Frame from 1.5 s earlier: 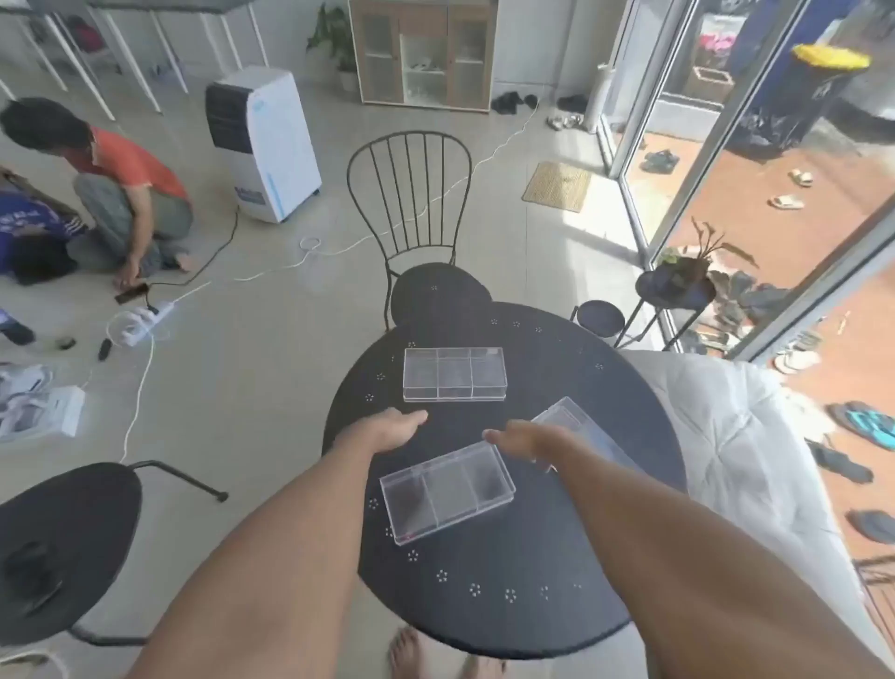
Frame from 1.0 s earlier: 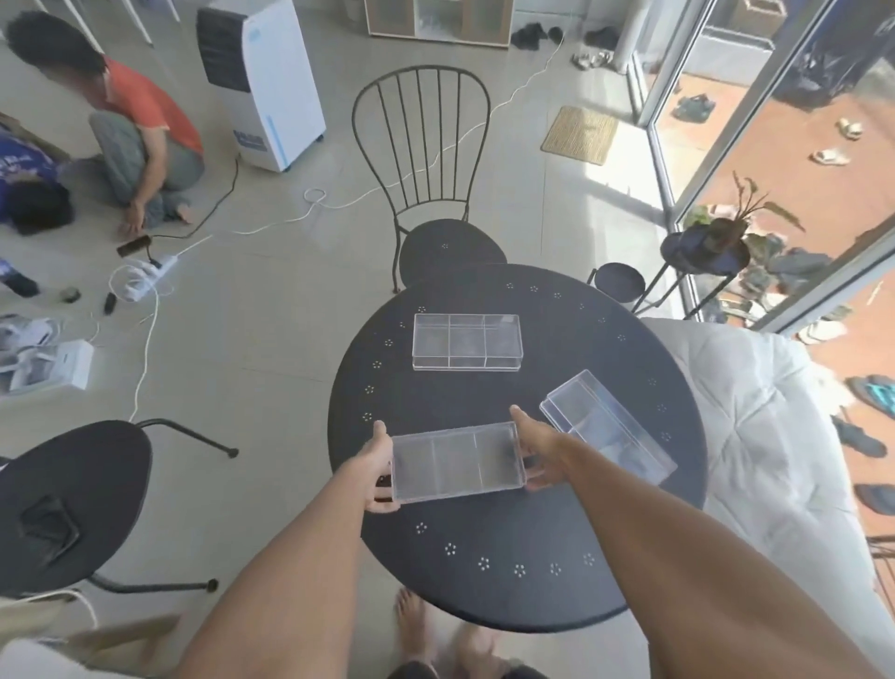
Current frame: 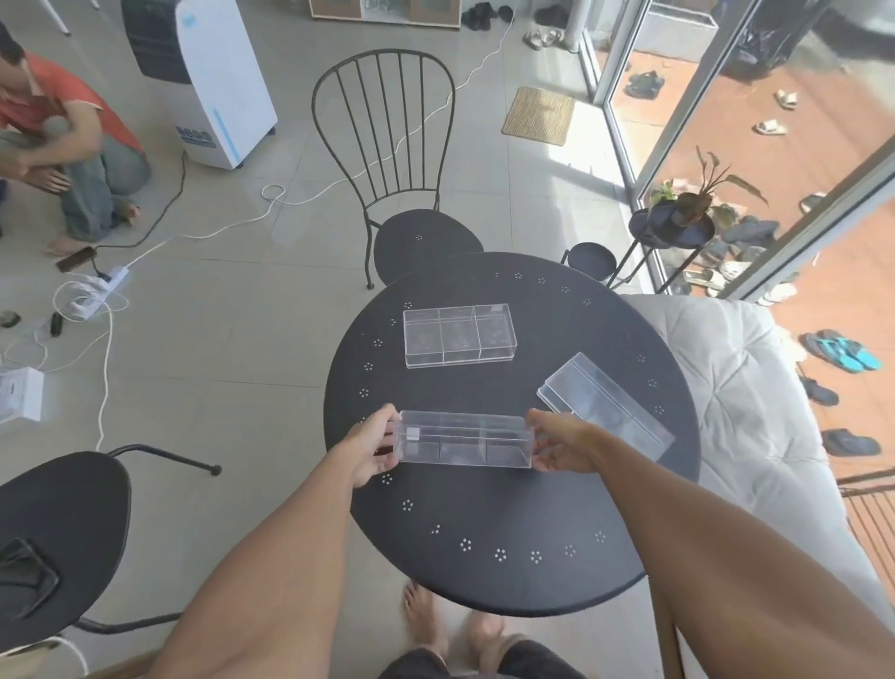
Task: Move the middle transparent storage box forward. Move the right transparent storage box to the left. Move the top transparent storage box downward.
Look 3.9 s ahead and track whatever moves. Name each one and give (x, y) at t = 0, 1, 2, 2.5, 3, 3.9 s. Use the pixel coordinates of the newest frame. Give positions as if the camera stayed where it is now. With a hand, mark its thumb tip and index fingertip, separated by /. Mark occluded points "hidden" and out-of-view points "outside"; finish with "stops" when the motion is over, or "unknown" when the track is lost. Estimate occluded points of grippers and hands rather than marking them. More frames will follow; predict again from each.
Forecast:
clear plastic storage box: (464, 440) (460, 473) stops
clear plastic storage box: (606, 409) (606, 409) (630, 384) (618, 397) (605, 415) (561, 410)
left hand: (401, 420)/(404, 433) (531, 346)/(540, 360) (580, 351)/(571, 361) (573, 350)/(555, 377) (532, 373)/(541, 385) (402, 317)/(404, 340)
right hand: (526, 431)/(526, 439) (662, 410)/(650, 432) (693, 403)/(673, 419) (680, 408)/(664, 442) (681, 434)/(662, 449) (507, 318)/(505, 339)

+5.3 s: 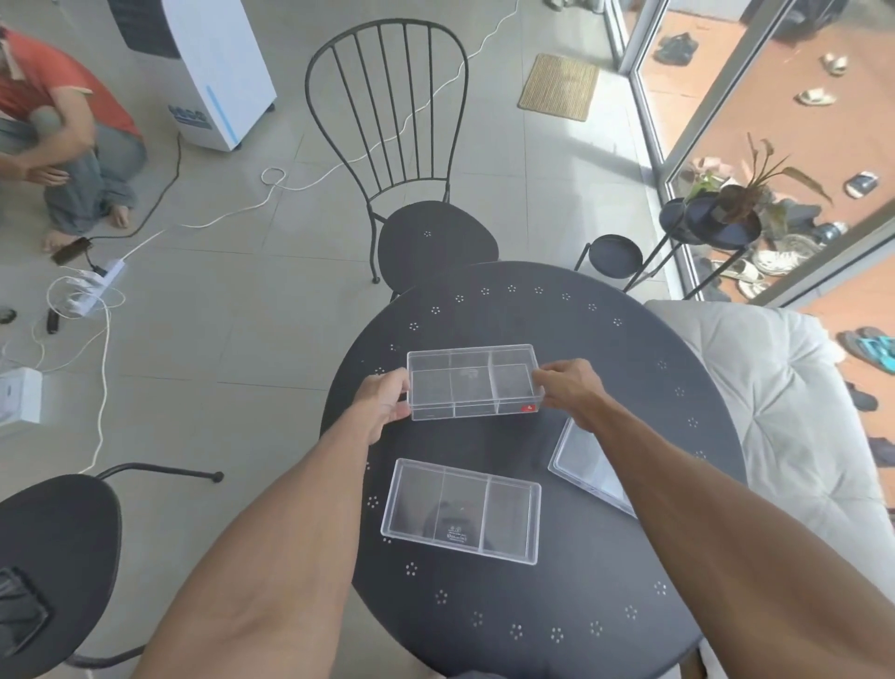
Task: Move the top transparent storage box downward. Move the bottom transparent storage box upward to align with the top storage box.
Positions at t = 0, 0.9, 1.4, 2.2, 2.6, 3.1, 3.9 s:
clear plastic storage box: (461, 511) (461, 511) (461, 511) (467, 481) (445, 435) (439, 391) (436, 386)
clear plastic storage box: (473, 382) (436, 335) stops
left hand: (406, 387)/(413, 388) (365, 337)/(379, 342) (363, 335)/(373, 346) (383, 471)/(397, 493) (359, 444)/(374, 451) (366, 384)/(374, 389) (369, 365)/(375, 377)
right hand: (537, 384)/(529, 384) (494, 331)/(488, 354) (502, 334)/(494, 356) (551, 503)/(541, 540) (519, 457)/(501, 468) (503, 403)/(491, 420) (501, 388)/(497, 401)

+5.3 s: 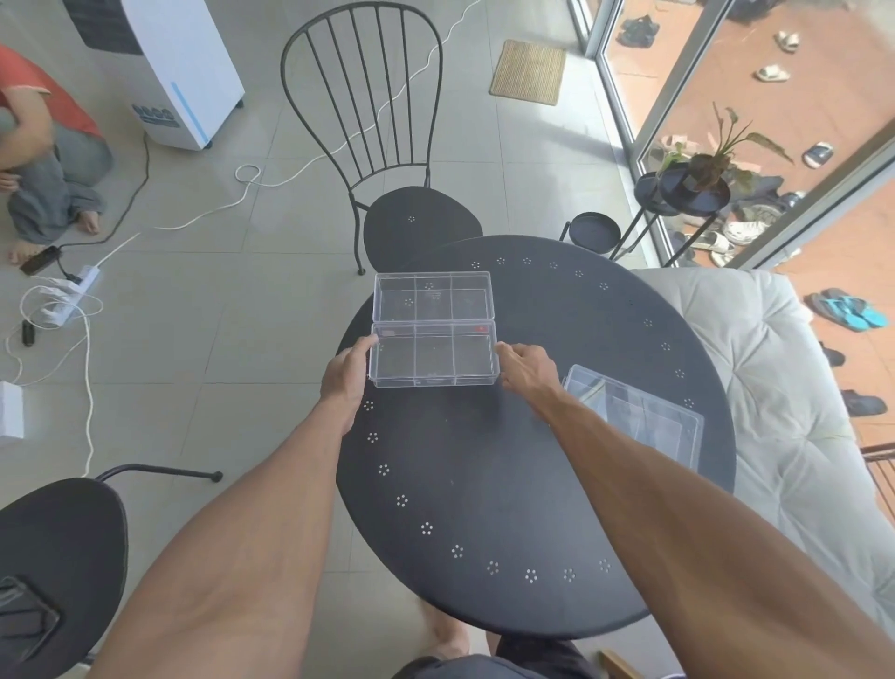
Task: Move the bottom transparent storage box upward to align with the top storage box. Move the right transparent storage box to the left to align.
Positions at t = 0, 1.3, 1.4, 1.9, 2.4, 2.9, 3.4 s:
clear plastic storage box: (636, 419) (622, 424) (610, 429) (481, 449) (440, 423) (436, 414) (436, 414)
left hand: (375, 336)/(378, 349) (552, 384)/(557, 409) (537, 392)/(542, 416) (396, 446)/(410, 459) (360, 421)/(376, 429) (364, 406)/(375, 414) (366, 403)/(375, 414)
right hand: (503, 347)/(494, 371) (714, 458)/(690, 458) (703, 455)/(678, 458) (558, 450)/(547, 458) (506, 419)/(503, 438) (503, 413)/(502, 429) (504, 412)/(500, 425)

